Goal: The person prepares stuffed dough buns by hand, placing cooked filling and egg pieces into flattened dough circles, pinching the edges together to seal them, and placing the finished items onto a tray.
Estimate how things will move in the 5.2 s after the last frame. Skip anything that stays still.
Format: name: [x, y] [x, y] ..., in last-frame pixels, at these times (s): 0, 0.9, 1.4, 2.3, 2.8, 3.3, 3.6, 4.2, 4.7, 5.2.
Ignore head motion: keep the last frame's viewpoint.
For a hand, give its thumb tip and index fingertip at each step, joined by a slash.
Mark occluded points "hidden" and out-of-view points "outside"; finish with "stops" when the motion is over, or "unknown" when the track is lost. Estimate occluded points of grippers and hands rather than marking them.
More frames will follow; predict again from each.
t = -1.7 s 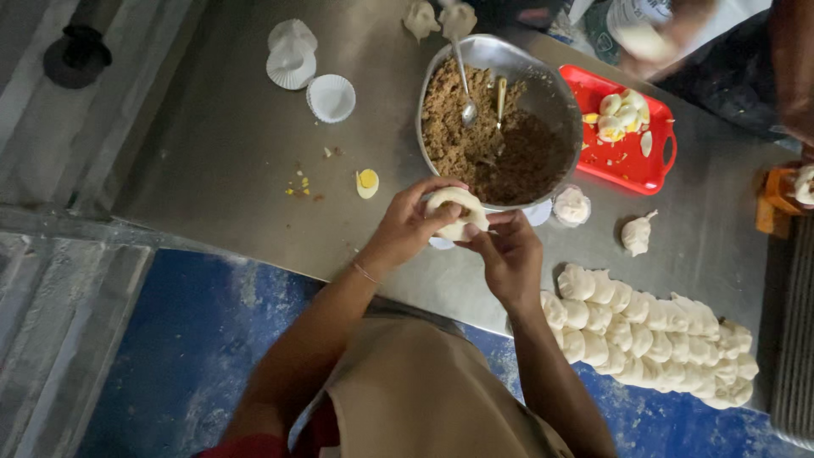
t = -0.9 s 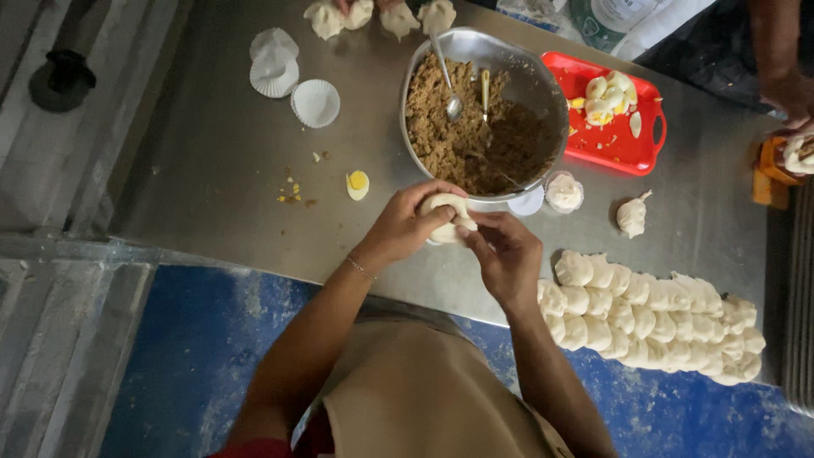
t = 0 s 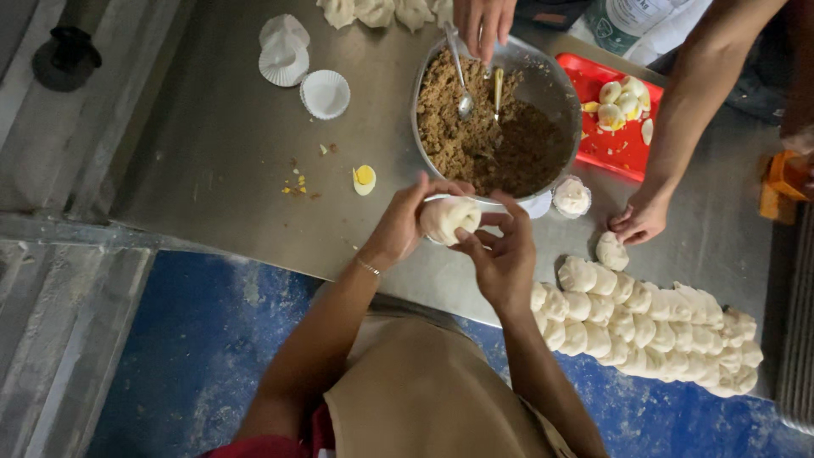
pleated stuffed bun: [449, 219] [449, 225] [447, 225] [441, 242] [426, 268] [438, 230] [444, 196] [457, 251] [632, 215] [613, 213]
white paper liner: [435, 204] [435, 204] [435, 204] [435, 204] [435, 204] [435, 204] [435, 204] [496, 218] [640, 211] [611, 217]
left hand: [417, 178]/[455, 195] [445, 181]/[461, 200] [446, 177]/[464, 199] [448, 193]/[464, 227] [446, 219]/[466, 263] [372, 191]/[408, 201] [380, 209]/[385, 213] [459, 258]/[443, 231] [465, 280]/[454, 249] [539, 310]/[538, 280]
right hand: [464, 235]/[489, 204] [463, 243]/[469, 229] [459, 247]/[475, 227] [454, 262]/[455, 239] [438, 278]/[446, 265] [453, 246]/[456, 230] [450, 206]/[457, 193] [452, 300]/[471, 240] [618, 217]/[636, 204] [642, 341]/[647, 333]

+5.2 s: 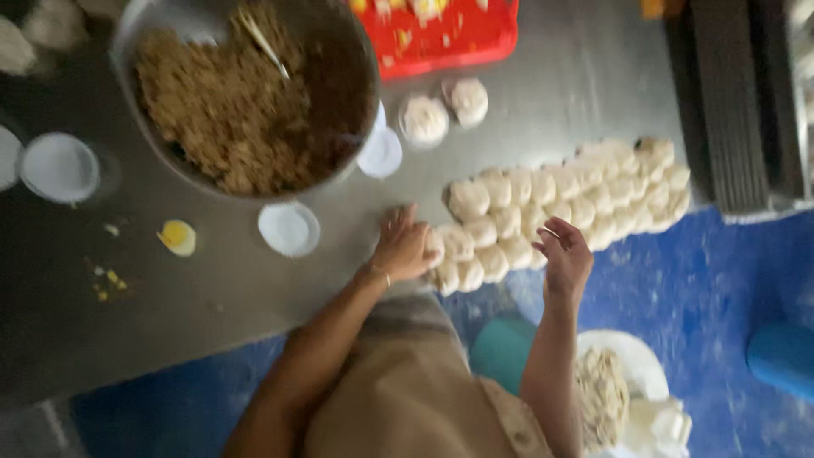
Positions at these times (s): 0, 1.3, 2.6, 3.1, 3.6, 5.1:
dough round for egg bun: [432, 248] hidden [241, 314] [271, 331] [256, 302] [207, 205]
long metal spoon: [328, 134] [328, 134] [328, 134] [328, 134] [328, 134] [293, 98]
left hand: [435, 254]/[423, 221] [208, 272]/[276, 223] [196, 270]/[278, 222] [195, 275]/[265, 224] [172, 389]/[187, 233] [203, 224]/[195, 191]
right hand: [547, 238]/[552, 224] [223, 404]/[154, 346] [209, 416]/[175, 289] [206, 311]/[181, 228] [291, 270]/[284, 237] [314, 110]/[299, 100]

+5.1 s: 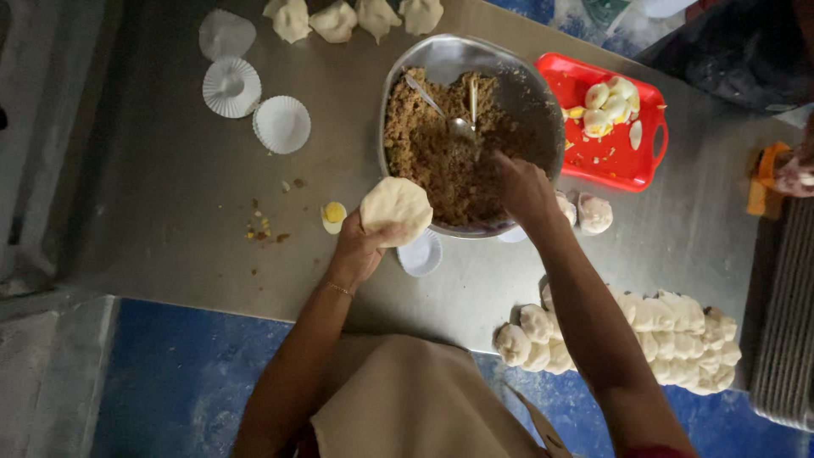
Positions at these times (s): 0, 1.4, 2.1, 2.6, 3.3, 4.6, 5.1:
dough round for egg bun: [396, 210] [431, 196] [397, 208] [398, 207] [404, 209] [419, 199] [388, 199]
long metal spoon: [483, 159] [473, 200] [470, 180] [456, 188] [471, 194] [487, 201] [500, 197]
left hand: [394, 224]/[390, 196] [390, 176]/[427, 169] [352, 190]/[391, 182] [355, 194]/[394, 184] [369, 196]/[398, 186] [410, 186]/[421, 174] [367, 188]/[378, 176]
right hand: [503, 175]/[494, 163] [493, 228]/[481, 204] [483, 188]/[479, 171] [473, 197]/[471, 190] [490, 204]/[489, 197] [513, 233]/[505, 212] [517, 211]/[509, 196]

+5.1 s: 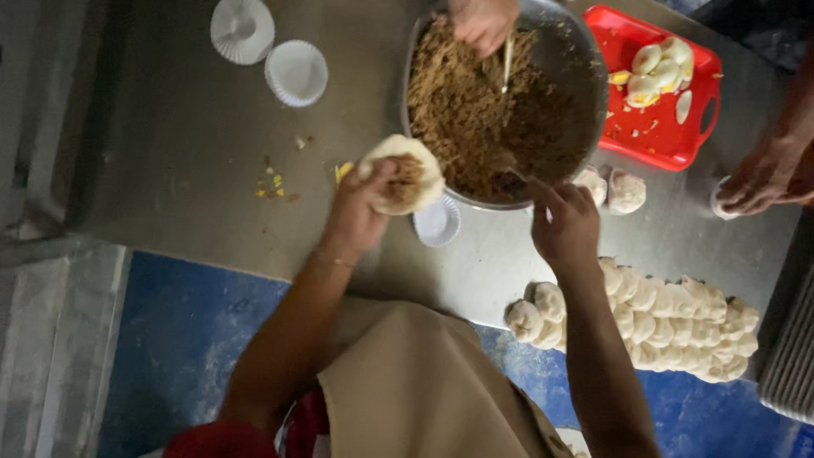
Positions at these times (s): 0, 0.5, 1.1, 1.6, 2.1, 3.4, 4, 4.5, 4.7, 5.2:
dough round for egg bun: [402, 176] [265, 215] [250, 218] [251, 217] [268, 205] [518, 288] [536, 283] [541, 291] [543, 302] [539, 309]
long metal spoon: [519, 174] [539, 158] stops
boiled egg piece: [343, 172] [343, 172] [332, 187] [332, 189] [350, 192] [551, 333] [569, 326] [590, 348] [597, 368] [581, 360]
left hand: [380, 162]/[392, 149] [216, 213]/[244, 195] [206, 206]/[237, 194] [210, 203]/[237, 193] [238, 196]/[264, 185] [528, 281]/[536, 247] [541, 281]/[550, 243] [555, 305]/[561, 260] [557, 325]/[571, 281] [550, 317]/[570, 289]
right hand: [541, 194]/[534, 178] [364, 177]/[372, 174] [349, 183]/[352, 172] [352, 190]/[348, 180] [372, 190]/[371, 180] [552, 301]/[560, 290] [570, 333]/[601, 282] [552, 321]/[569, 303] [557, 324]/[586, 293] [558, 321]/[580, 310]

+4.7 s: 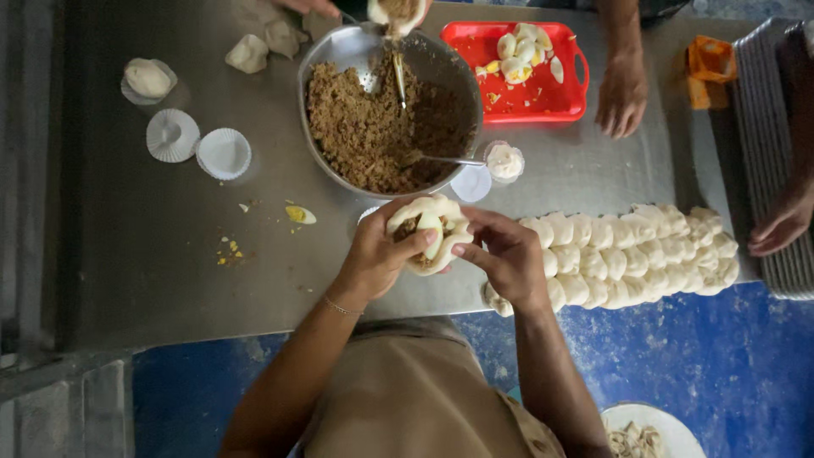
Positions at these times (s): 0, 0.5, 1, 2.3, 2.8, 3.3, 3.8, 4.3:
dough round for egg bun: [429, 233] [430, 240] [428, 226] [400, 212] [397, 207] [393, 203] [397, 200] [404, 195]
boiled egg piece: [430, 233] [431, 239] [433, 228] [399, 218] hidden hidden hidden hidden
left hand: [431, 238]/[438, 205] [434, 240]/[445, 215] [424, 243]/[439, 200] [393, 237]/[415, 189] [398, 221]/[406, 180] [401, 205]/[407, 174] [402, 200]/[405, 171] [407, 211]/[402, 170]
right hand: [458, 253]/[465, 215] [454, 248]/[463, 229] [455, 241]/[469, 205] [427, 225]/[433, 205] [419, 222]/[430, 186] [420, 218]/[431, 190] [422, 213]/[433, 182] [421, 212]/[430, 175]

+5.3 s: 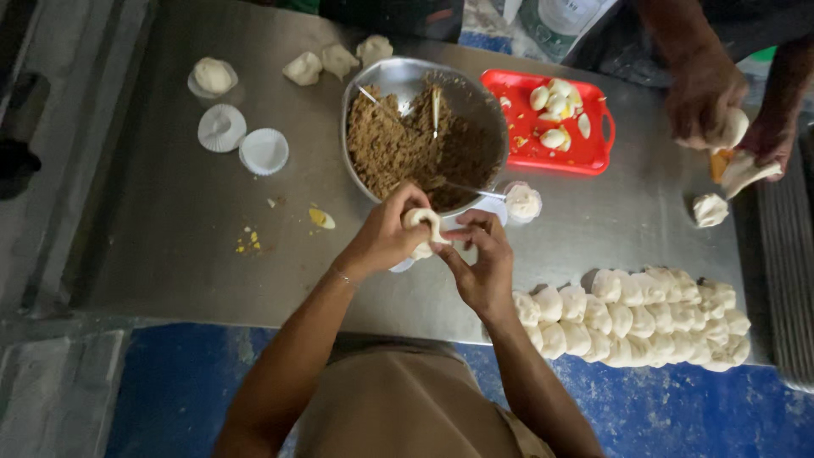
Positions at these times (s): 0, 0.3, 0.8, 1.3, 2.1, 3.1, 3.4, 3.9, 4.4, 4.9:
dough round for egg bun: [424, 232] [428, 226] [434, 218] [444, 224] [468, 237] [460, 241] [436, 277] [482, 264] [493, 224] [537, 269]
white paper liner: [490, 210] [490, 210] [490, 210] [490, 210] [490, 210] [490, 210] [490, 210] [490, 210] [499, 222] [564, 269]
left hand: [427, 227]/[430, 207] [416, 189]/[440, 197] [413, 184]/[428, 185] [433, 188]/[456, 200] [452, 188]/[484, 218] [447, 191]/[479, 227] [431, 230]/[452, 267] [418, 232]/[429, 242] [413, 277]/[420, 276] [542, 272]/[537, 267]
right hand: [438, 245]/[446, 231] [445, 237]/[450, 222] [440, 241]/[450, 230] [454, 244]/[468, 220] [471, 260]/[488, 232] [473, 260]/[483, 247] [445, 289]/[454, 275] [491, 272]/[499, 256] [500, 238]/[510, 232] [541, 284]/[556, 276]

